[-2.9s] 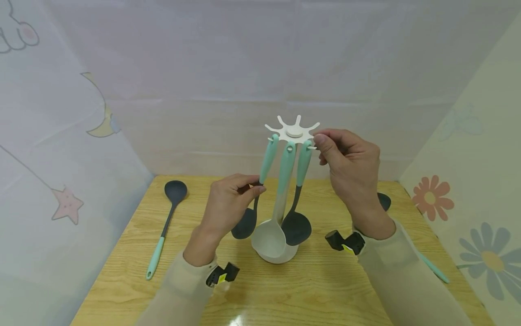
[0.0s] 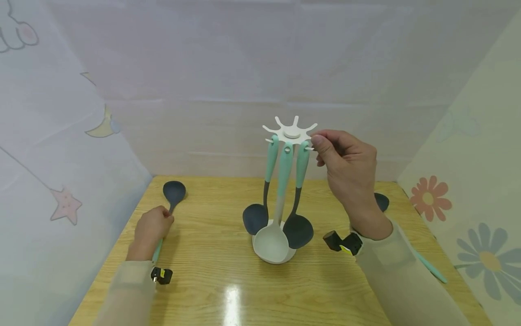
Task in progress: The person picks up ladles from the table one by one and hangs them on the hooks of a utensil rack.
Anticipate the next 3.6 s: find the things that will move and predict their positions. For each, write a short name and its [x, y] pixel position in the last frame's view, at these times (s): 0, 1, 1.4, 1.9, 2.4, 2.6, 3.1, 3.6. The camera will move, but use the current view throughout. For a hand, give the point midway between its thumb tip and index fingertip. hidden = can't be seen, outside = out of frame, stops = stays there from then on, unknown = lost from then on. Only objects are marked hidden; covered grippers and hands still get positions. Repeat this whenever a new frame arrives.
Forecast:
dark ladle with mint handle: [165, 225] [170, 225] [182, 225] [200, 218] [218, 210] [222, 201] [236, 172] [246, 167]
left hand: [173, 219] [165, 225] [191, 226] [213, 222] [222, 209] [227, 199] [242, 172] [252, 168]

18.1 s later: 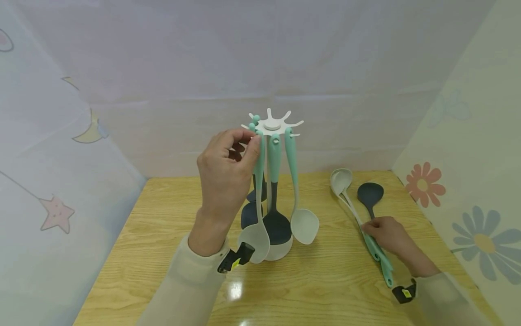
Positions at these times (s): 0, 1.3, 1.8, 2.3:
white ladle with mint handle: [360, 222] [342, 210] [343, 198] [341, 188]
right hand: [372, 234] [349, 209] [348, 197] [345, 175]

